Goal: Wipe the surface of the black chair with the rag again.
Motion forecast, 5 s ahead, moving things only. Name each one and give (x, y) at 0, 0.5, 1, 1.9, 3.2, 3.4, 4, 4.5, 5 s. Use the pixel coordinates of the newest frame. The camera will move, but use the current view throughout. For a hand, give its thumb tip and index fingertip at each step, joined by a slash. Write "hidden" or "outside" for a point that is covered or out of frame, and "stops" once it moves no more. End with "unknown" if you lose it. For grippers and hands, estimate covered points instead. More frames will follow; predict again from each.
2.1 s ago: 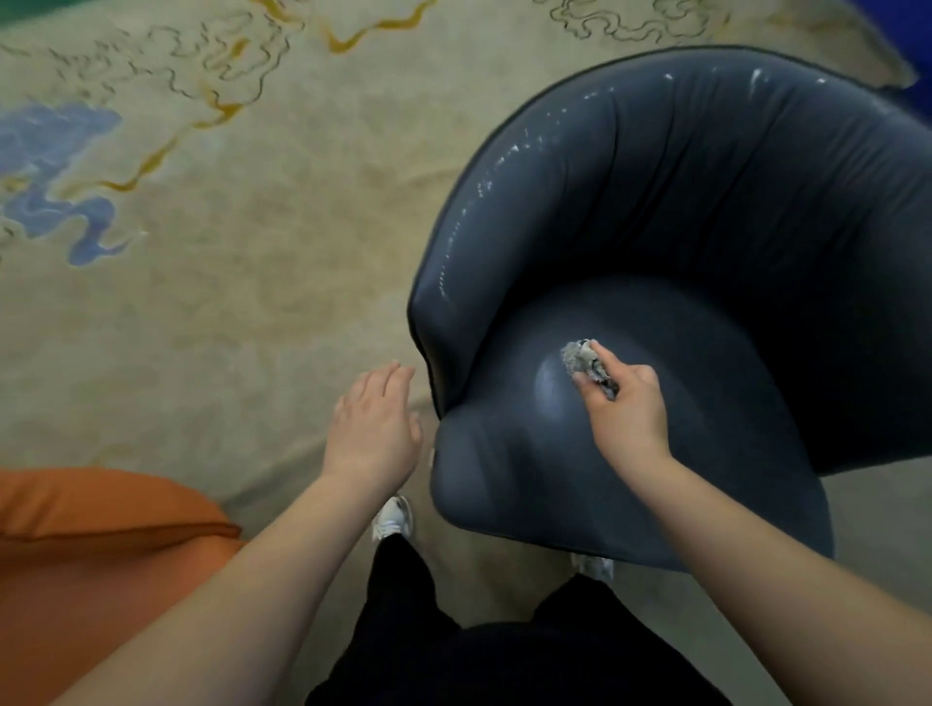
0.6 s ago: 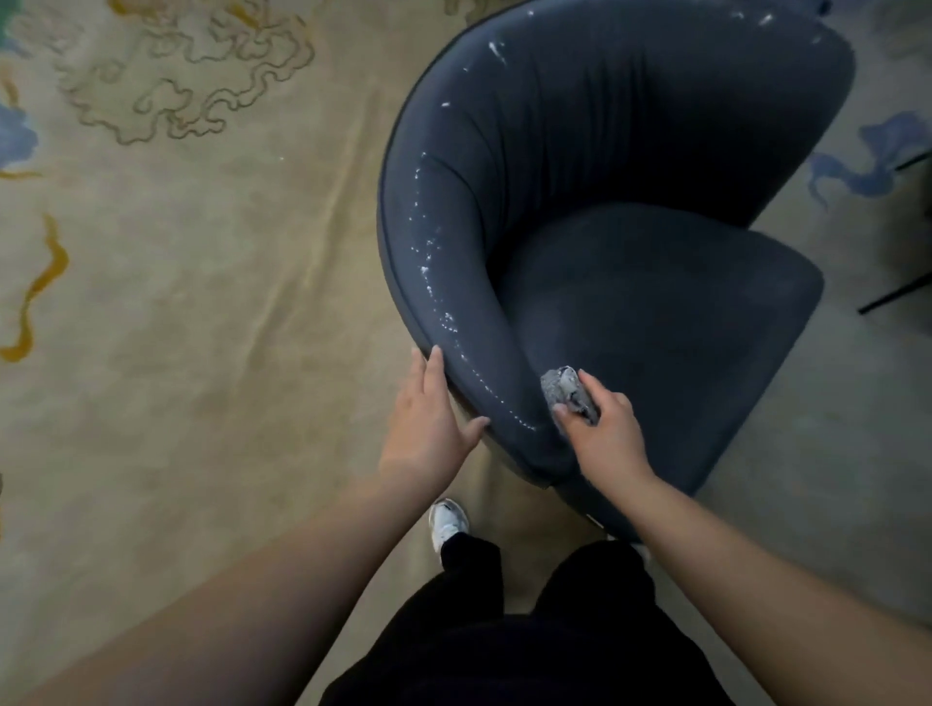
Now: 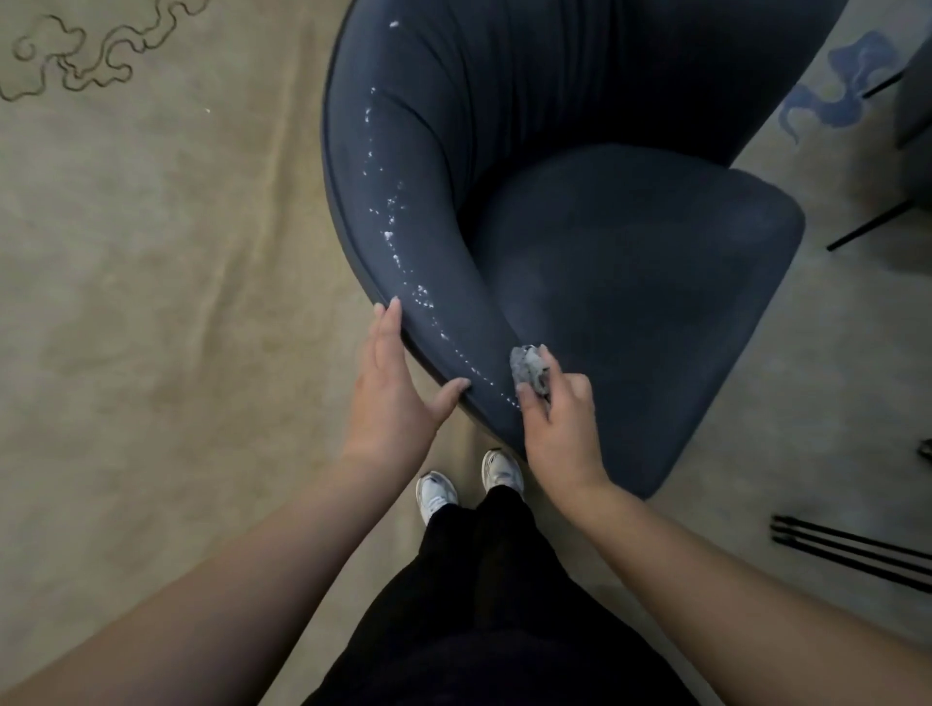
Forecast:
gray rag: (530, 371) (547, 388) (491, 387) (448, 334) (381, 203) (376, 189) (360, 78) (366, 50) (392, 4)
left hand: (463, 380)/(390, 298) (452, 372)/(379, 289) (428, 353)/(358, 277) (406, 327)/(335, 258) (346, 195)/(306, 128) (339, 180)/(303, 112) (334, 126)/(303, 61) (331, 106)/(304, 37) (354, 46)/outside
right hand: (524, 385)/(543, 346) (540, 404)/(559, 358) (505, 405)/(499, 347) (459, 350)/(442, 300) (400, 227)/(380, 160) (395, 208)/(370, 148) (383, 104)/(359, 35) (388, 81)/(364, 8) (401, 35)/outside

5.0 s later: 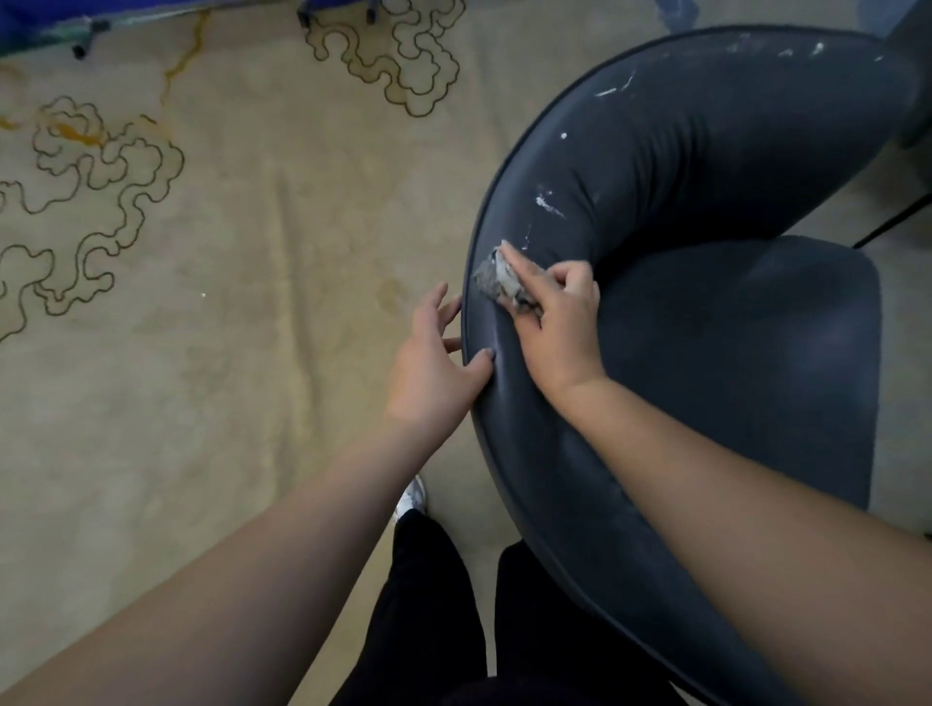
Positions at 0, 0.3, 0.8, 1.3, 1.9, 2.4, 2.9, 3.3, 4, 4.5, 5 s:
gray rag: (504, 281) (514, 275) (519, 221) (549, 175) (551, 192) (562, 152) (572, 131) (593, 105) (664, 48) (712, 38) (754, 36)
left hand: (491, 349)/(442, 281) (482, 314)/(451, 238) (485, 262)/(465, 191) (500, 223)/(484, 163) (515, 190)/(504, 133) (533, 145)/(542, 95) (543, 124)/(564, 71) (561, 106)/(582, 52) (603, 85)/(622, 38) (644, 63)/(676, 24) (677, 58)/(709, 26)
right hand: (517, 303)/(509, 243) (524, 298)/(523, 236) (525, 249)/(530, 187) (549, 201)/(565, 140) (552, 218)/(569, 155) (558, 184)/(580, 115) (570, 158)/(590, 96) (584, 121)/(614, 71) (653, 57)/(679, 15) (706, 45)/(735, 9) (747, 39)/(782, 15)

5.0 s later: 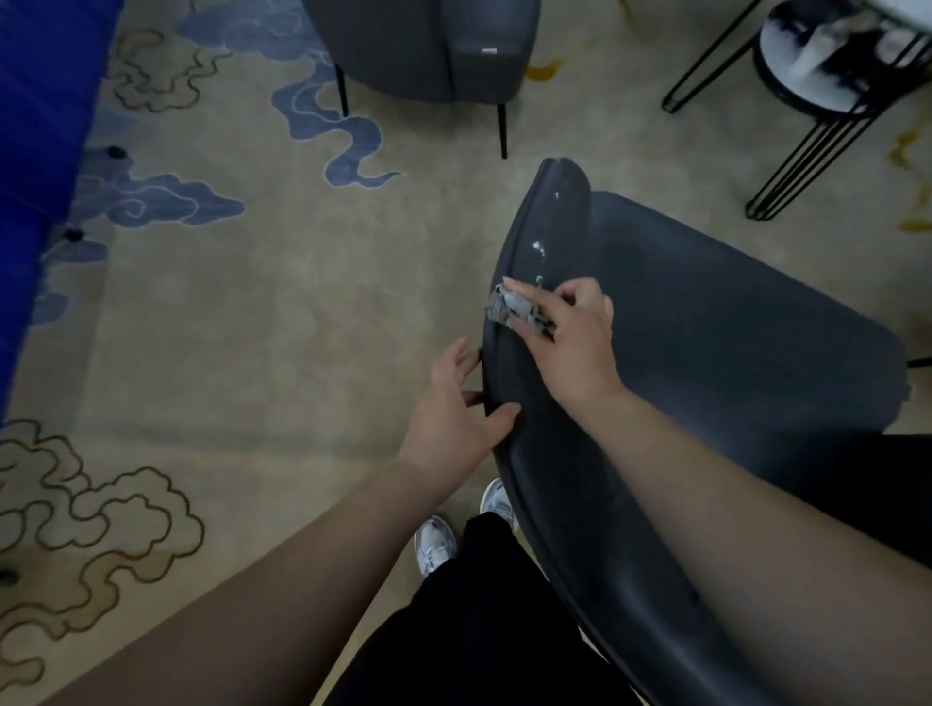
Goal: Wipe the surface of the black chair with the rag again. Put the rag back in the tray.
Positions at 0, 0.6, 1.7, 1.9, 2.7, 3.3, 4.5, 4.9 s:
gray rag: (514, 309) (544, 300) (545, 195) (536, 238) (571, 161) (572, 183) (510, 173) (495, 101)
left hand: (520, 404)/(465, 337) (489, 282)/(478, 259) (507, 273)/(486, 246) (506, 274)/(487, 246) (506, 274)/(484, 243) (502, 273)/(479, 244) (353, 175)/(369, 148) (348, 82)/(370, 59)
right hand: (512, 314)/(507, 277) (539, 312)/(546, 266) (535, 207)/(540, 166) (530, 247)/(532, 201) (564, 161)/(574, 141) (563, 192)/(575, 162) (502, 185)/(532, 142) (487, 97)/(522, 73)

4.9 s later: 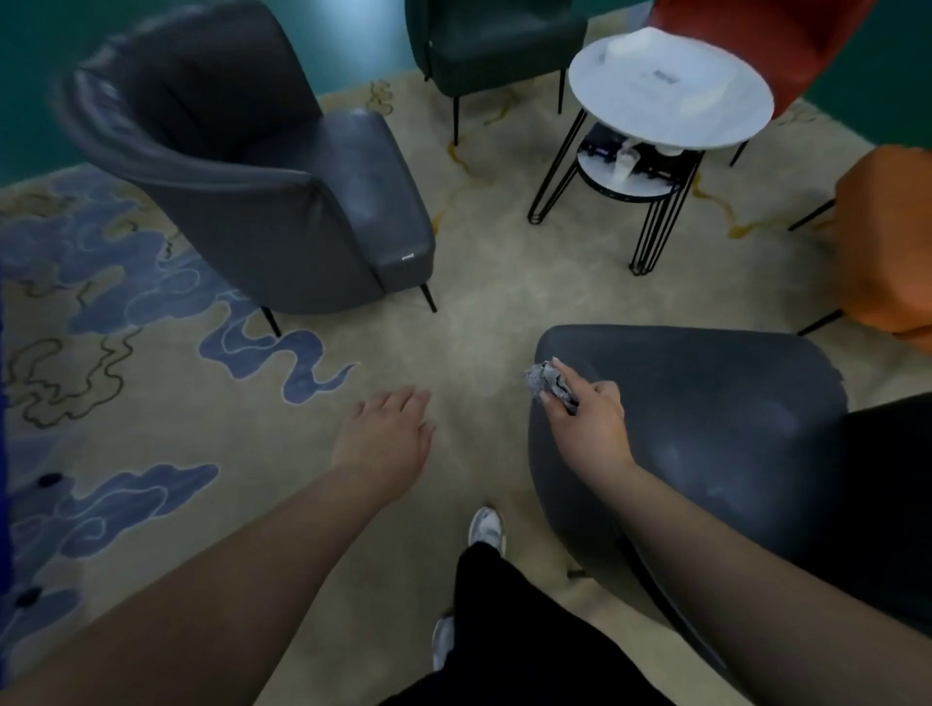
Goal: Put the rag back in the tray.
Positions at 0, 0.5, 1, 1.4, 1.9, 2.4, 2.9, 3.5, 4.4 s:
gray rag: (550, 384) (550, 284) (555, 183) (584, 130) (650, 76) (676, 25) (709, 13) (714, 45) (674, 71)
left hand: (430, 416)/(426, 382) (446, 288)/(444, 270) (463, 167)/(471, 154) (495, 111)/(505, 102) (563, 59)/(571, 49) (602, 12)/(609, 7) outside (658, 32)/(667, 17) (643, 74)/(658, 50)
right hand: (548, 387)/(557, 355) (551, 288)/(559, 262) (552, 184)/(572, 168) (579, 130)/(606, 120) (644, 75)/(668, 68) (672, 21)/(695, 18) (705, 11)/(723, 7) (712, 43)/(726, 42) (667, 64)/(695, 71)

